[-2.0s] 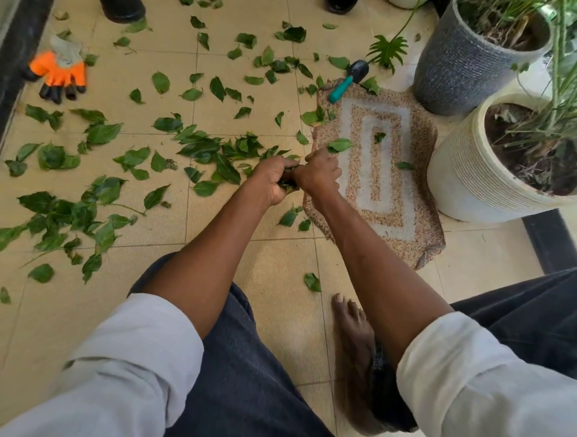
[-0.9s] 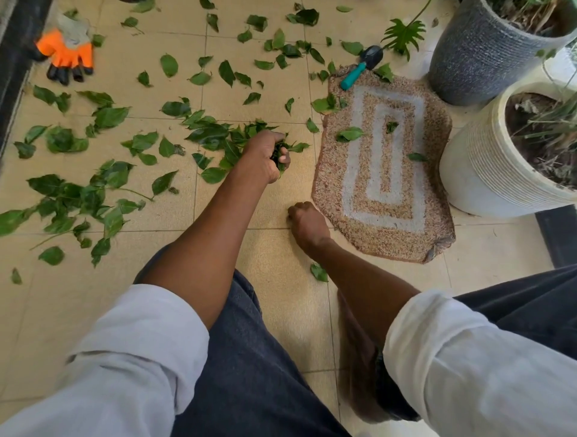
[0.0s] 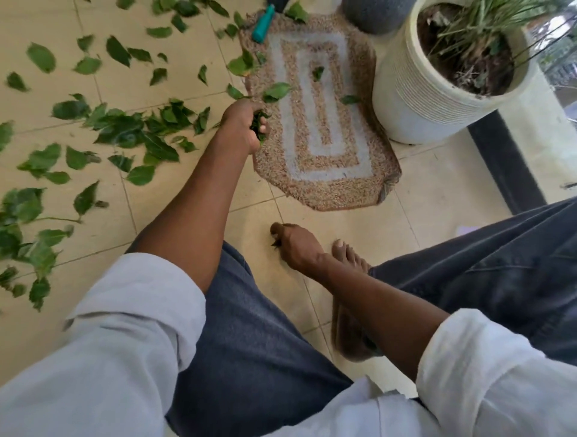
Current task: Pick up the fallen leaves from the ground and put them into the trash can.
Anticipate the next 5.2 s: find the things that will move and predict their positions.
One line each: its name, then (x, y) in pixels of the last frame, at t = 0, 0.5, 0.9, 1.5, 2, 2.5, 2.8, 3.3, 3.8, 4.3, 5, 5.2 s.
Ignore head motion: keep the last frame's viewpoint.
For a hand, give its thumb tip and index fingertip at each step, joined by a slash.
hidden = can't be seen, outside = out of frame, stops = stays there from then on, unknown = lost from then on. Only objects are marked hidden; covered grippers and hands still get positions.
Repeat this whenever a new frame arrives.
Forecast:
bunch of green leaves: (259, 123) (295, 70) (306, 76) (279, 74) (254, 70) (225, 68) (209, 73) (170, 68) (119, 99) (100, 90) (54, 101) (42, 103)
oval green leaf: (276, 92) (276, 92) (276, 92) (276, 92) (276, 92) (272, 100) (270, 74) hidden hidden hidden hidden hidden
left hand: (262, 114)/(263, 113) (298, 56)/(298, 55) (308, 61)/(309, 60) (279, 57)/(280, 57) (253, 53)/(252, 54) (224, 52)/(222, 54) (206, 57)/(206, 59) (139, 4)/(173, 43) (119, 89)/(106, 80) (99, 69)/(89, 68) (48, 79)/(40, 81) (34, 81)/(25, 83)
right hand: (285, 239)/(276, 235) (350, 112)/(348, 117) (350, 106)/(343, 111) (331, 66)/(327, 67) (307, 79)/(299, 77) (283, 99)/(285, 101) (269, 85)/(266, 80) (175, 75)/(166, 60) (168, 82)/(166, 65) (228, 130)/(226, 130) (212, 128)/(203, 122) (171, 139)/(162, 141)

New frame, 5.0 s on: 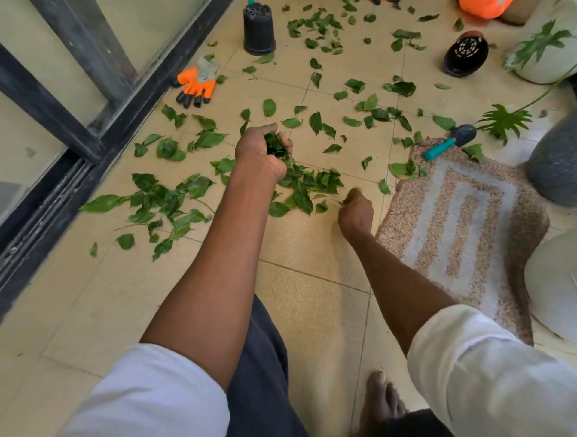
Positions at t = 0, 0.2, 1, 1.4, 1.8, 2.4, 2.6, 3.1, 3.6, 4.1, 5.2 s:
bunch of green leaves: (276, 145) (269, 144) (200, 145) (182, 144) (181, 138) (103, 152) (83, 151) (68, 132) (114, 206) (134, 241) (113, 282)
small handful of green leaves: hidden hidden hidden (248, 235) (244, 216) (220, 216) (223, 227) (204, 198) (190, 217) (193, 203) (142, 249)
left hand: (283, 132)/(278, 131) (276, 131)/(271, 130) (207, 130)/(201, 127) (186, 125)/(180, 125) (182, 121)/(176, 117) (104, 135)/(97, 134) (83, 134)/(73, 132) (75, 115)/(60, 111) (113, 189)/(106, 187) (129, 229)/(126, 227) (106, 269)/(101, 269)
right hand: (352, 206)/(347, 198) (316, 197)/(309, 196) (272, 206)/(267, 204) (257, 233)/(251, 225) (251, 220)/(247, 218) (229, 212)/(226, 207) (233, 223)/(226, 217) (217, 204)/(212, 205) (195, 216)/(197, 206) (203, 209)/(192, 192) (154, 240)/(143, 242)

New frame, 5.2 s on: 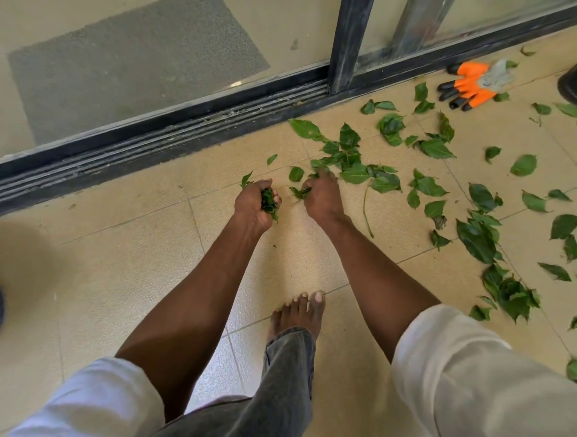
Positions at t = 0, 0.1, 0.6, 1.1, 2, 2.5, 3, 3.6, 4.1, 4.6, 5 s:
bunch of green leaves: (269, 201) (269, 201) (245, 202) (224, 204) (225, 196) (209, 195) (91, 179) outside hidden hidden hidden
small handful of green leaves: (301, 191) (302, 195) (276, 177) (267, 185) (271, 180) hidden hidden hidden hidden hidden hidden
left hand: (273, 187)/(272, 185) (273, 187)/(272, 185) (242, 190)/(239, 187) (223, 188)/(219, 187) (225, 181)/(222, 177) (208, 210)/(197, 198) unknown
right hand: (316, 194)/(307, 186) (317, 198)/(308, 187) (292, 182)/(290, 175) (280, 188)/(273, 172) (286, 185)/(277, 175) (206, 197)/(199, 188) (88, 164)/(77, 157) outside outside (163, 205)/(154, 196) (192, 202)/(187, 191)

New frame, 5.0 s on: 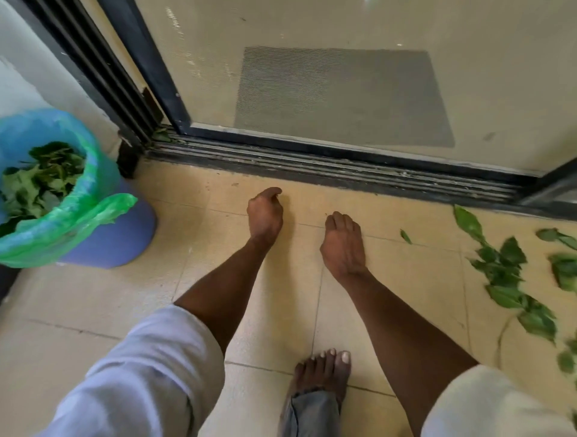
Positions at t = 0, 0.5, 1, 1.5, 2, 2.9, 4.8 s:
bunch of green leaves with a thin stem: hidden (359, 245) (377, 250) (472, 303) (508, 342) (497, 329) (447, 281)
left hand: (276, 200)/(281, 191) (363, 229)/(376, 235) (378, 246)/(389, 242) (460, 295)/(481, 294) (531, 309)/(524, 334) (515, 296)/(537, 328) (451, 267)/(462, 268)
right hand: (338, 238)/(336, 224) (364, 241)/(362, 237) (420, 252)/(411, 244) (526, 335)/(522, 332) (515, 335)/(509, 325) (508, 316)/(514, 311) (499, 286)/(495, 276)

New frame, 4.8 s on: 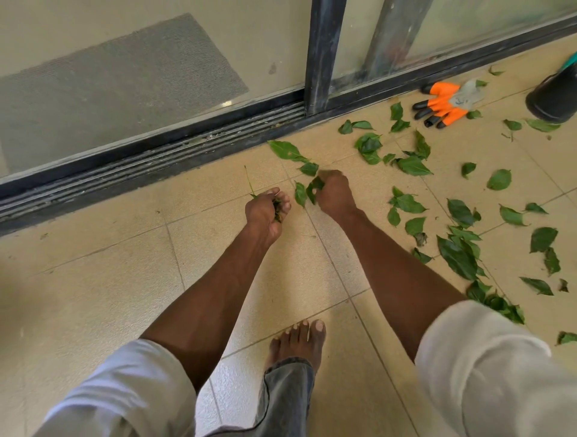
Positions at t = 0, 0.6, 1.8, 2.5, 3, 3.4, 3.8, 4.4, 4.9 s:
bunch of green leaves with a thin stem: (277, 208) (262, 208) (246, 205) (248, 204) (247, 208) (277, 215) (344, 220) (382, 233) (370, 230)
long light green leaf: (286, 150) (286, 150) (282, 154) (278, 170) (294, 176) (312, 208) hidden hidden hidden
left hand: (273, 195)/(280, 191) (258, 197)/(263, 193) (245, 193)/(247, 188) (245, 191)/(248, 187) (246, 195)/(247, 190) (277, 184)/(285, 198) (343, 184)/(363, 209) (392, 217)/(399, 220) (365, 205)/(386, 223)
right hand: (322, 187)/(318, 181) (301, 200)/(297, 196) (291, 171)/(294, 166) (284, 165)/(280, 159) (304, 179)/(299, 157) (328, 204)/(327, 198) (347, 216)/(355, 215) (423, 263)/(417, 258) (420, 247)/(414, 245)

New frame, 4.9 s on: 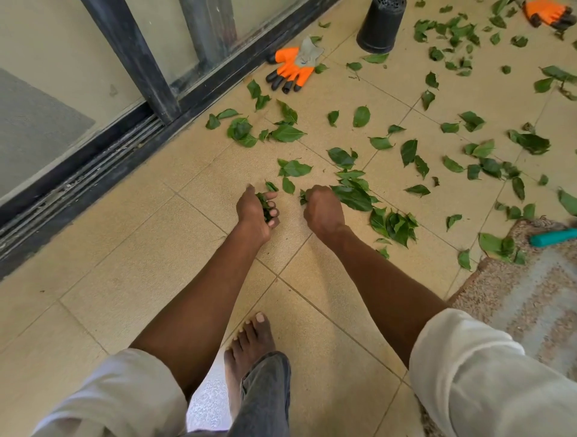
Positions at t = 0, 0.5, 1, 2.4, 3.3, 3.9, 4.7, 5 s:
bunch of green leaves with a thin stem: (266, 208) (258, 213) (246, 212) (253, 213) (291, 212) (320, 212) (339, 221) (367, 213)
clump of dark green leaves: (394, 225) (394, 225) (394, 225) (394, 225) (394, 225) (394, 225) (389, 228) (376, 211)
left hand: (251, 187)/(277, 195) (256, 194)/(264, 197) (241, 194)/(248, 193) (250, 190)/(257, 193) (303, 182)/(320, 184) (321, 174)/(324, 193) (345, 187)/(345, 206) (379, 176)/(383, 200)
right hand: (318, 202)/(313, 203) (259, 214)/(254, 209) (287, 192)/(286, 195) (291, 177)/(287, 175) (304, 172)/(321, 163) (343, 183)/(342, 180) (412, 231)/(402, 231) (380, 207)/(384, 201)

